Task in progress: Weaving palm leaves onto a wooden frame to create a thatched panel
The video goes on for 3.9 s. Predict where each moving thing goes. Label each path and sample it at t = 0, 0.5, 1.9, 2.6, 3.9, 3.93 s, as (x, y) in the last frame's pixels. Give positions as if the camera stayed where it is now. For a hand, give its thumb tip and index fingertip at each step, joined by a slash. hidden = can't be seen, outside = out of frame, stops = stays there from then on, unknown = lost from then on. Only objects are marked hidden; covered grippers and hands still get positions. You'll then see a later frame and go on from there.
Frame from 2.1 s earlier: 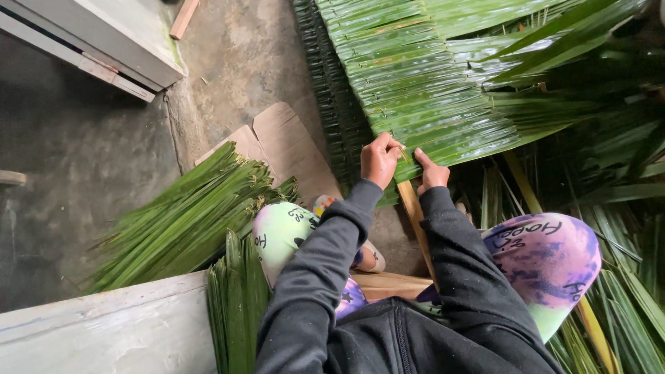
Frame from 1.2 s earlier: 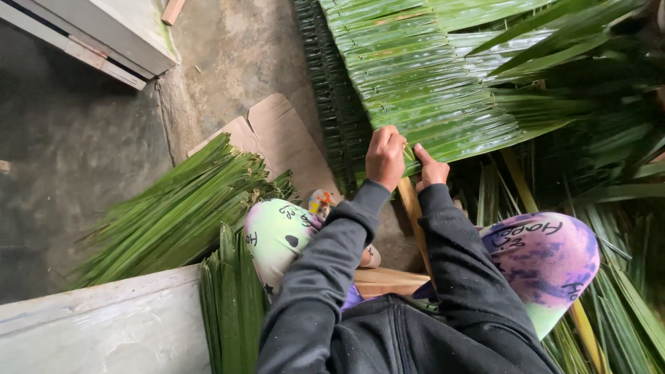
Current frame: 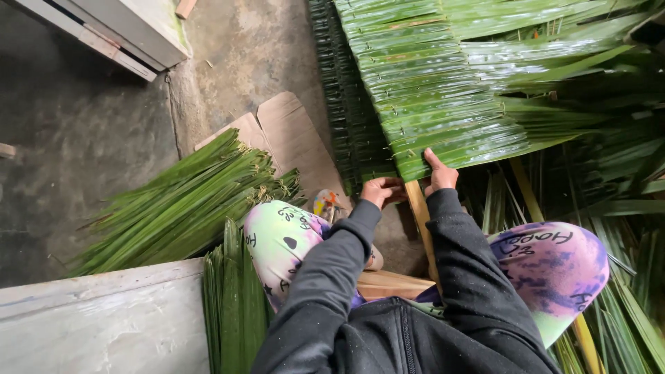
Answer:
thin pale stitching strip: (395, 187) hidden hidden hidden (425, 185) (426, 188)
left hand: (405, 187)/(404, 181) (401, 185)/(407, 176) (402, 181)/(414, 172) (402, 175)/(412, 167) (467, 208)/(475, 212) (468, 210)/(475, 214)

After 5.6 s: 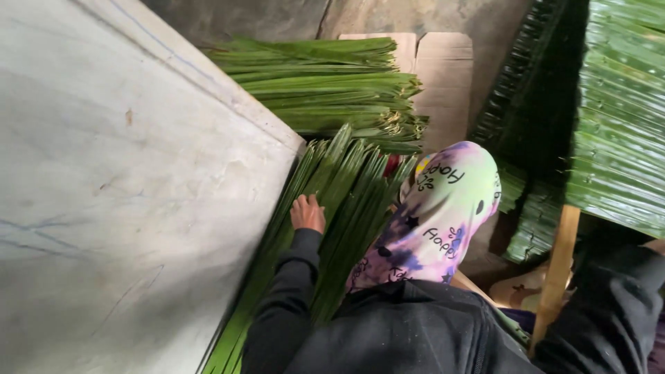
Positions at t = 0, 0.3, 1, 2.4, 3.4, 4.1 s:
long green palm leaves: hidden hidden hidden hidden (330, 189) (358, 205)
left hand: (323, 208)/(312, 198) (316, 205)/(303, 191) (339, 218)/(324, 196) (333, 203)/(320, 198) (330, 196)/(321, 198) (283, 172)/(279, 168)

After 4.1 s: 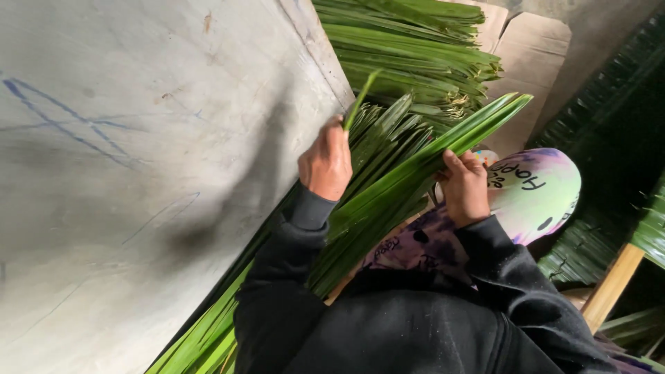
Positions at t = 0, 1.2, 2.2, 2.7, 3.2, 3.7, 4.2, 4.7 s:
long green palm leaves: (400, 185) (379, 223) (389, 218) (386, 220) (386, 220) (395, 208) stops
left hand: (345, 131)/(342, 126) (347, 166)/(332, 153) (344, 165)/(322, 133) (343, 165)/(327, 152) (359, 175)/(337, 156) (379, 183)/(358, 156) (376, 176)/(358, 153) (381, 182)/(365, 160)
right hand: (449, 155)/(448, 152) (444, 206)/(434, 200) (440, 196)/(430, 188) (437, 198)/(429, 191) (431, 194)/(422, 178) (424, 181)/(420, 160) (420, 179)/(413, 164) (417, 182)/(410, 159)

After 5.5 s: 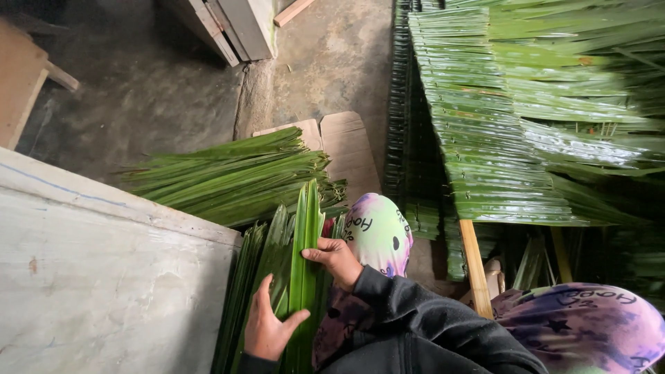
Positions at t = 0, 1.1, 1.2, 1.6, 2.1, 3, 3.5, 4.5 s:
thatched palm panel on wooden slat: (483, 125) (483, 125) (483, 125) (502, 108) (508, 115) (544, 121) stops
long green palm leaves: (302, 291) (399, 169) (403, 172) (424, 191) (430, 211) (469, 218) (442, 213) (441, 229)
left hand: (307, 311)/(270, 276) (458, 162)/(480, 150) (455, 167)/(481, 156) (462, 193)/(499, 188) (494, 228)/(515, 233) (466, 223)/(465, 204) (435, 207)/(443, 190) (443, 222)/(454, 211)
right hand: (302, 252)/(331, 253) (569, 216)/(561, 219) (500, 229)/(501, 229) (485, 228)/(481, 233) (473, 238)/(485, 226) (492, 222)/(493, 221) (484, 230)/(486, 229) (494, 228)/(504, 244)

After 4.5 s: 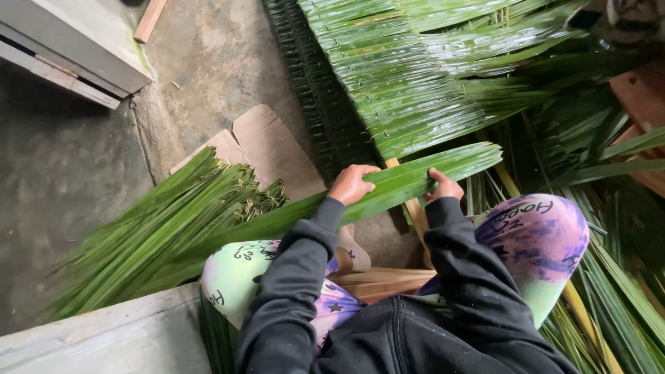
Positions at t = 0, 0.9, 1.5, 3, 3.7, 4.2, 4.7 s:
thatched palm panel on wooden slat: (405, 71) (405, 71) (405, 71) (412, 83) (412, 98) (407, 104) (390, 96)
long green palm leaves: (379, 190) (387, 187) (392, 187) (396, 188) (405, 184) (411, 185) (421, 175)
left hand: (375, 186)/(381, 170) (377, 183)/(379, 172) (385, 183)/(381, 177) (384, 185)/(378, 178) (389, 184)/(375, 192) (396, 181)/(386, 184) (394, 175)/(386, 173)
right hand: (427, 167)/(443, 176) (410, 175)/(422, 183) (420, 172)/(433, 182) (414, 173)/(423, 180) (414, 176)/(428, 187) (411, 180)/(427, 193) (406, 168)/(420, 175)

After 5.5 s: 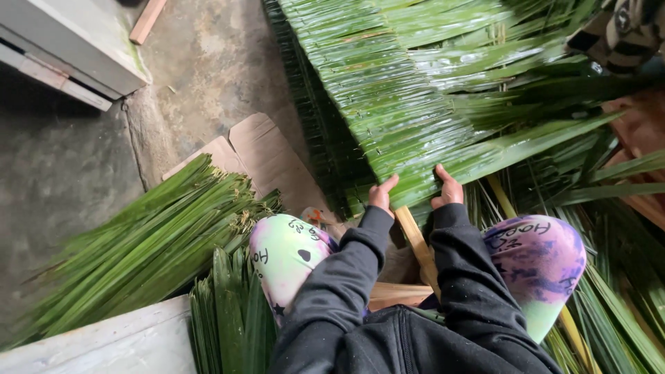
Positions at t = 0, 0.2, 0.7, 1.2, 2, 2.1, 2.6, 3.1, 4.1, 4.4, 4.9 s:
thatched palm panel on wooden slat: (400, 93) (393, 92) (385, 108) stops
long green palm leaves: (462, 166) (464, 165) (473, 184) (470, 198) (468, 188) (468, 187) (467, 189) (462, 192) (462, 196) stops
thin pale stitching strip: (389, 179) (389, 179) (389, 179) (389, 179) (402, 173) (417, 172) (383, 175) hidden hidden hidden hidden
left hand: (398, 175)/(390, 179) (400, 176)/(393, 178) (383, 177)/(389, 182) (382, 180)/(385, 186) (402, 176)/(387, 165) (397, 168)/(390, 163) (377, 175)/(371, 169) (379, 194)/(379, 201) (367, 191)/(376, 200) (383, 197)/(385, 194) (376, 193)/(375, 187)
right hand: (436, 159)/(441, 168) (436, 156)/(442, 167) (452, 171)/(466, 192) (454, 185)/(463, 206) (449, 182)/(458, 198) (449, 181)/(458, 197) (450, 182)/(458, 200) (448, 183)/(455, 200) (449, 187)/(455, 204) (451, 187)/(459, 204) (454, 189)/(461, 208)

